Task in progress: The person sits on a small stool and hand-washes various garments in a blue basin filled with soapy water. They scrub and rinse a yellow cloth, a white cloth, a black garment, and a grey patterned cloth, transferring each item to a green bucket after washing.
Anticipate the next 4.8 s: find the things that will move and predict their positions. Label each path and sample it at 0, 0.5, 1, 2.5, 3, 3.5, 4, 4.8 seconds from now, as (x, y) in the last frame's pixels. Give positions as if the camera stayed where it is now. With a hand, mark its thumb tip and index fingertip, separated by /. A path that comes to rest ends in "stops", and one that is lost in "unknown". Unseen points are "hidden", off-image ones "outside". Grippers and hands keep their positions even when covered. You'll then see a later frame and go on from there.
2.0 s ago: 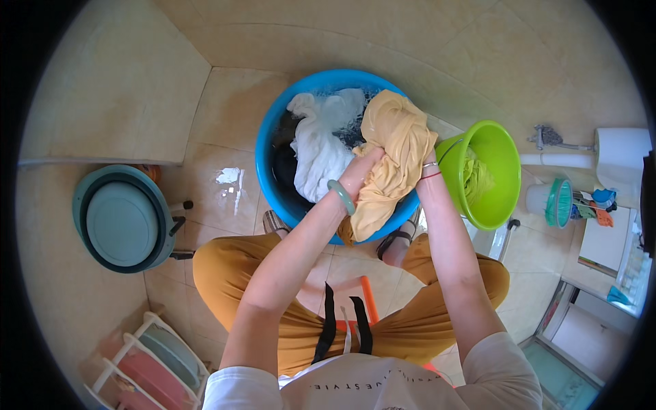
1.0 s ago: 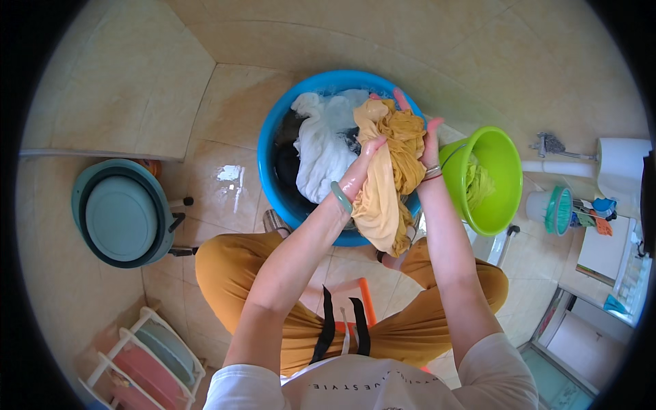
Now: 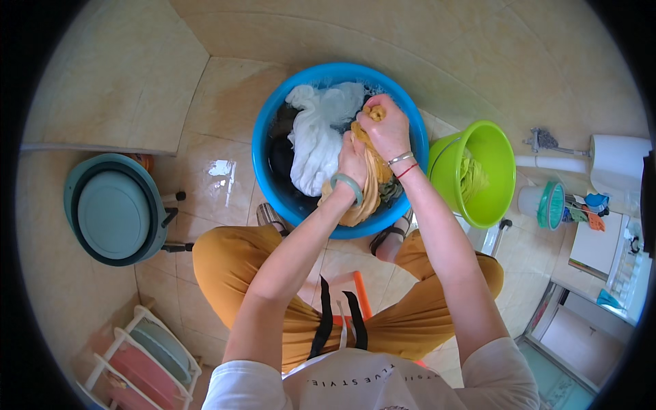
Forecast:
yellow cloth: (370, 169) (391, 160) (389, 167) (408, 147) (476, 182) (482, 168) (474, 172) (474, 172)
white cloth: (315, 142) (315, 142) (315, 142) (315, 142) (315, 142) (315, 142) (315, 142) (332, 120)
left hand: (359, 135)/(357, 129) (386, 127)/(390, 124) (384, 124)/(396, 126) (343, 110)/(386, 114) (466, 152)/(466, 140) (484, 146)/(480, 140) (444, 131)/(442, 120) (321, 145)/(318, 125)
right hand: (362, 114)/(369, 104) (416, 101)/(397, 84) (381, 105)/(378, 98) (457, 159)/(435, 134) (509, 156)/(481, 142) (511, 167)/(487, 157) (480, 131)/(477, 125) (334, 151)/(336, 138)

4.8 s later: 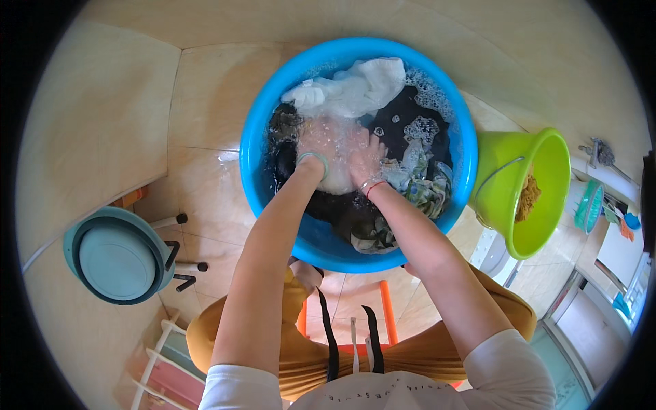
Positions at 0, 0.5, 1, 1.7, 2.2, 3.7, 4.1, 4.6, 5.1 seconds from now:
white cloth: (341, 113) (341, 114) (372, 141) (372, 130) (360, 119) (399, 161) (400, 154) (377, 124) (354, 122)
left hand: (331, 141)/(325, 115) (341, 121)/(332, 115) (315, 133)/(361, 121) (337, 132)/(350, 120) (354, 132)/(351, 115) (376, 123)/(384, 130) (416, 172)/(409, 167) (355, 129)/(371, 99) (371, 126)/(371, 107)
right hand: (348, 149)/(350, 132) (355, 118)/(358, 119) (373, 186)/(373, 181) (350, 151)/(361, 152) (366, 138)/(386, 118) (387, 155)/(398, 156) (389, 169)/(420, 106) (409, 130)/(426, 94) (373, 120)/(375, 110)

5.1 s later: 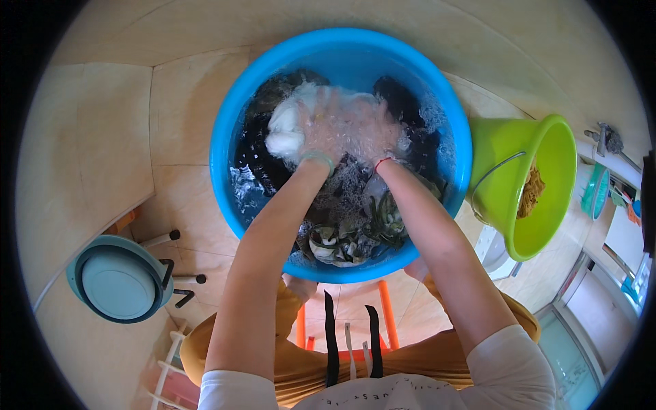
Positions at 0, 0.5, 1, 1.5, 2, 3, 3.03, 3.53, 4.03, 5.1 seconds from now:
white cloth: (330, 123) (339, 120) (363, 163) (347, 138) (350, 126) (364, 122) (361, 121) (425, 152) (426, 206) (401, 186)
left hand: (352, 125)/(350, 103) (324, 118)/(354, 114) (331, 116)/(360, 131) (337, 125)/(341, 122) (344, 167)/(339, 161) (359, 129)/(359, 106) (360, 131)/(359, 103) (314, 92)/(336, 119) (350, 120)/(376, 115) (347, 189)/(388, 163)
right hand: (354, 116)/(356, 106) (363, 149)/(373, 132) (282, 239)/(288, 225) (372, 125)/(375, 123) (356, 146)/(363, 102) (368, 129)/(370, 109) (370, 125)/(371, 107) (465, 164)/(483, 104) (479, 324)/(510, 319) (440, 116)/(409, 104)

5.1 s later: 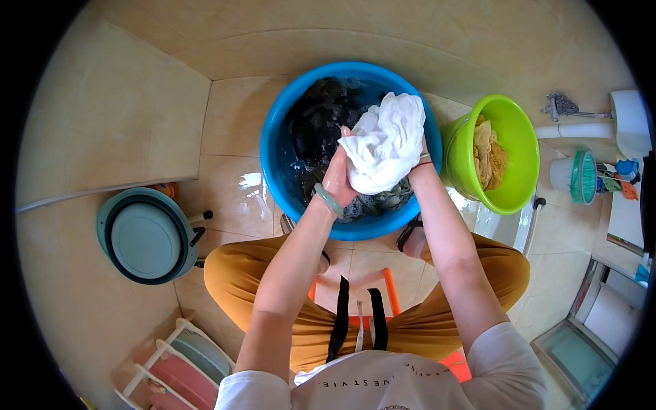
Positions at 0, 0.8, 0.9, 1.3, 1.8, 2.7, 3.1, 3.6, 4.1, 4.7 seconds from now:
white cloth: (385, 143) (375, 145) (371, 145) (375, 145) (371, 142) (365, 136) (368, 118) (384, 111) (397, 126) (381, 145)
left hand: (351, 130)/(375, 128) (390, 164)/(352, 120) (387, 164)/(354, 124) (364, 137)/(385, 139) (348, 132)/(375, 130) (320, 123)/(353, 120) (360, 110)/(337, 98) (393, 130)/(373, 114) (402, 155)/(397, 156) (400, 205)/(399, 206)
right hand: (406, 104)/(387, 99) (364, 108)/(376, 104) (362, 110)/(375, 105) (410, 109)/(397, 104) (400, 101)/(403, 98) (383, 128)/(396, 123) (413, 112)/(393, 105) (412, 89)/(384, 89) (396, 83)/(375, 88) (358, 109)/(357, 113)

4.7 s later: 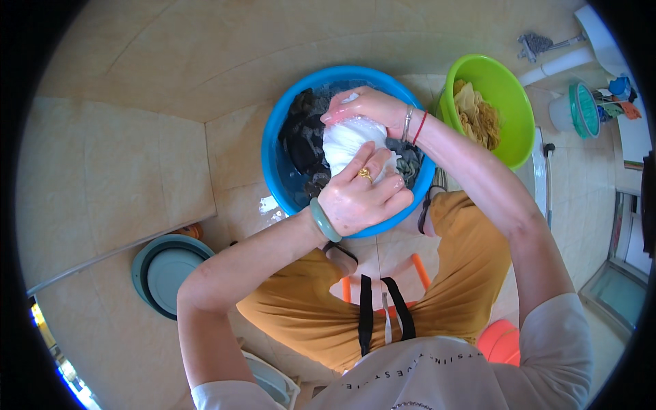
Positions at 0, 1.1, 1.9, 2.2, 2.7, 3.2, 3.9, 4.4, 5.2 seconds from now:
white cloth: (356, 143) (358, 131) (335, 128) (306, 132) (345, 113) (384, 104) (416, 105) (500, 110) (487, 122)
left hand: (389, 194)/(387, 195) (359, 145)/(353, 147) (288, 127)/(277, 115) (259, 127)/(286, 111) (328, 117)/(330, 103) (302, 133)/(340, 126) (381, 83)/(369, 59) (489, 88)/(473, 71) (445, 109)/(443, 97)
right hand: (327, 117)/(328, 121) (343, 94)/(344, 104) (369, 90)/(352, 83) (352, 141)/(348, 93) (369, 98)/(343, 96) (410, 54)/(362, 57) (439, 80)/(417, 80) (511, 96)/(498, 93) (469, 105)/(470, 88)

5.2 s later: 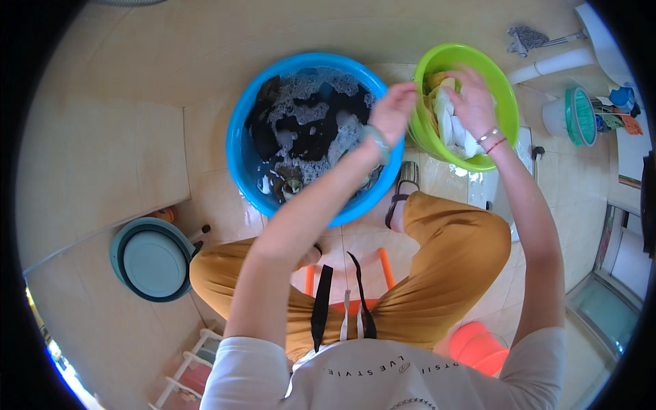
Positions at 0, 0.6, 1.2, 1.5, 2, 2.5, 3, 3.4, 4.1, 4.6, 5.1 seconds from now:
grey-green patterned cloth: (338, 154) (341, 165) (309, 116) (308, 136) (324, 148) (328, 162) (338, 172) stops
black garment: (323, 125) (323, 125) (323, 125) (323, 125) (323, 125) (323, 125) (323, 125) (341, 102) (313, 86) (300, 106) (311, 112)
left hand: (415, 98)/(414, 85) (332, 187)/(322, 144) (292, 130)/(288, 122) (297, 140)/(272, 118) (308, 155)/(301, 130) (302, 170)/(316, 157) (293, 143)/(296, 137) (290, 160)/(295, 147) (340, 132)/(324, 93) (294, 129)/(277, 106) (310, 133)/(300, 120)
right hand: (444, 96)/(447, 78) (343, 154)/(344, 146) (345, 90)/(326, 68) (330, 128)/(327, 106) (323, 144)/(331, 122) (328, 163)/(332, 152) (287, 107)/(295, 98) (336, 132)/(341, 106) (340, 52)/(326, 41) (343, 89)/(338, 82) (330, 132)/(334, 114)

